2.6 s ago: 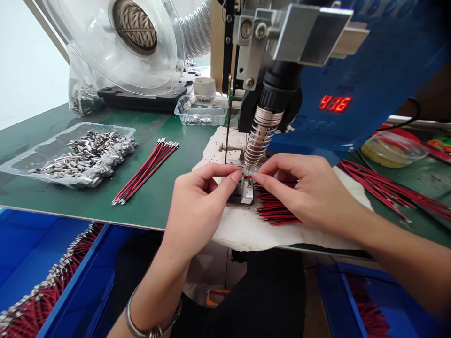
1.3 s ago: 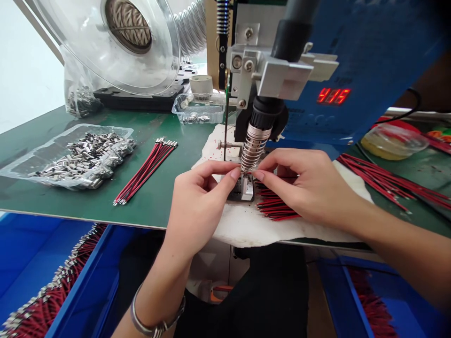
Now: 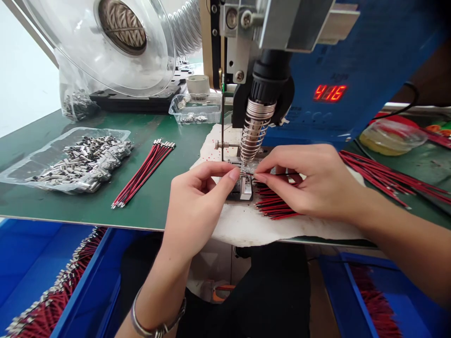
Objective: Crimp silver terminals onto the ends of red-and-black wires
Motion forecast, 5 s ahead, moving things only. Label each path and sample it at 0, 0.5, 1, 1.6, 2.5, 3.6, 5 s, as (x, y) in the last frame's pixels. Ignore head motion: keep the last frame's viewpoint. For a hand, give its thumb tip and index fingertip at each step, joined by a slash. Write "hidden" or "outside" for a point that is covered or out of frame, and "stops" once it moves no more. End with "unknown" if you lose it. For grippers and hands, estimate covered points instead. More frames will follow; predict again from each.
red-and-black wire: (276, 176) (276, 176) (275, 175) (275, 175) (274, 174) (165, 186) hidden
silver terminal: (243, 172) (243, 173) (240, 175) (239, 175) (238, 175) (177, 136) hidden
left hand: (241, 172)/(237, 175) (241, 171)/(237, 176) (228, 162)/(232, 183) (227, 161)/(232, 185) (226, 162)/(232, 186) (180, 170)/(162, 194) unknown
right hand: (264, 177)/(259, 184) (265, 176)/(257, 183) (265, 176)/(256, 183) (264, 174)/(256, 185) (264, 177)/(256, 179) (278, 190)/(274, 193) (278, 193)/(274, 200)

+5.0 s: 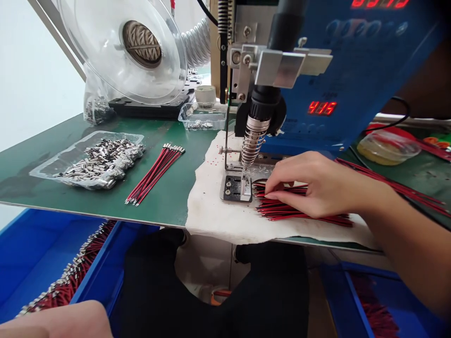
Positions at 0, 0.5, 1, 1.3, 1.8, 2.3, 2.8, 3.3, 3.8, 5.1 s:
silver terminal: hidden hidden hidden hidden (108, 158) (171, 154) (235, 163) (242, 171) stops
right hand: (275, 195)/(271, 200) (265, 181)/(264, 181) (258, 178)/(254, 179) (257, 178)/(257, 179) (256, 179)/(256, 180) (255, 178)/(257, 181) stops

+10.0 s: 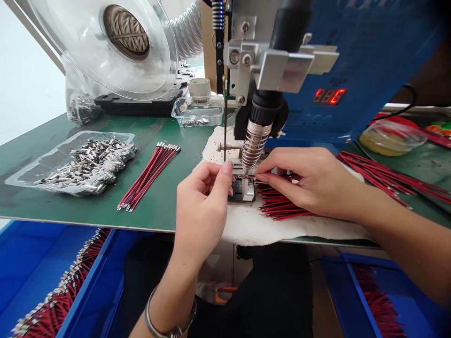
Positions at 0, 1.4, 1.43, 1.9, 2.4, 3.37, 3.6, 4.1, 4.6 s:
red-and-black wire: (278, 176) (278, 175) (279, 175) (283, 195) (184, 193) (163, 183) stops
red-and-black wire: hidden hidden hidden hidden hidden hidden (287, 184) (282, 170) (279, 173)
silver terminal: (240, 176) (240, 176) (240, 176) (250, 182) (175, 130) (185, 151) stops
left hand: (232, 164)/(231, 189) (232, 163)/(231, 190) (232, 163)/(231, 190) (274, 206)/(277, 211) (191, 168)/(192, 195) unknown
right hand: (263, 177)/(258, 179) (265, 177)/(258, 183) (265, 177)/(258, 183) (272, 192)/(277, 200) (272, 175)/(268, 178) (277, 186)/(273, 190) (276, 185)/(274, 187) (265, 172)/(259, 173) (262, 175)/(255, 178)

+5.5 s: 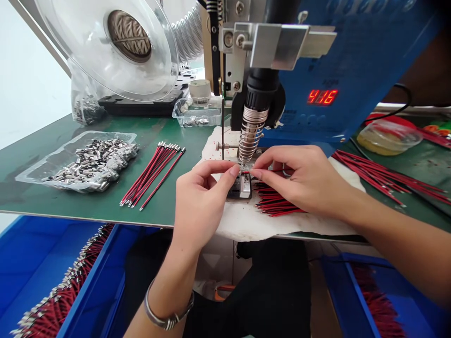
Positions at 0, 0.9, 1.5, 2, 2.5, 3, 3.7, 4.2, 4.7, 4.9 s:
left hand: (241, 168)/(237, 170) (240, 171)/(238, 170) (240, 170)/(238, 170) (239, 171)/(239, 171) (240, 170)/(238, 171) (239, 170)/(237, 172) (238, 171)/(236, 176) (238, 171)/(236, 177) (225, 161)/(226, 185) (226, 162)/(226, 186)

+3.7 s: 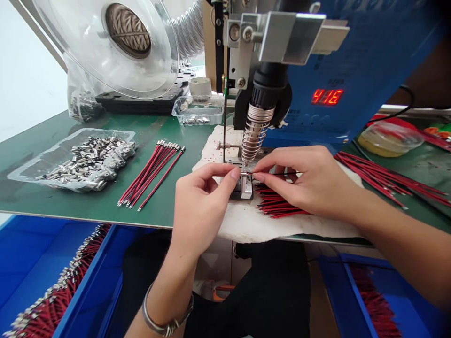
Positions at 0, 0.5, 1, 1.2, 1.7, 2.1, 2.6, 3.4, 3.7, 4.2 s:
red-and-black wire: (276, 175) (276, 174) (276, 173) (276, 174) (276, 174) (277, 174) (277, 174) (263, 197) (175, 189) (173, 177)
silver terminal: (243, 173) (243, 172) (239, 173) (239, 173) (239, 174) (239, 174) (239, 174) (226, 171) (170, 137) (190, 150)
left hand: (240, 171)/(238, 176) (240, 171)/(238, 177) (227, 161)/(227, 185) (228, 162)/(227, 187) (228, 162)/(228, 188) (226, 164)/(228, 188) (226, 164)/(228, 189) (261, 203)/(267, 217) (178, 177)/(173, 190) (180, 171)/(167, 182)
right hand: (260, 176)/(255, 179) (263, 176)/(253, 181) (264, 175)/(254, 182) (264, 174)/(254, 182) (264, 174)/(255, 180) (262, 176)/(255, 178) (262, 176)/(257, 179) (272, 184)/(265, 187) (274, 189)/(271, 191) (275, 186)/(271, 197)

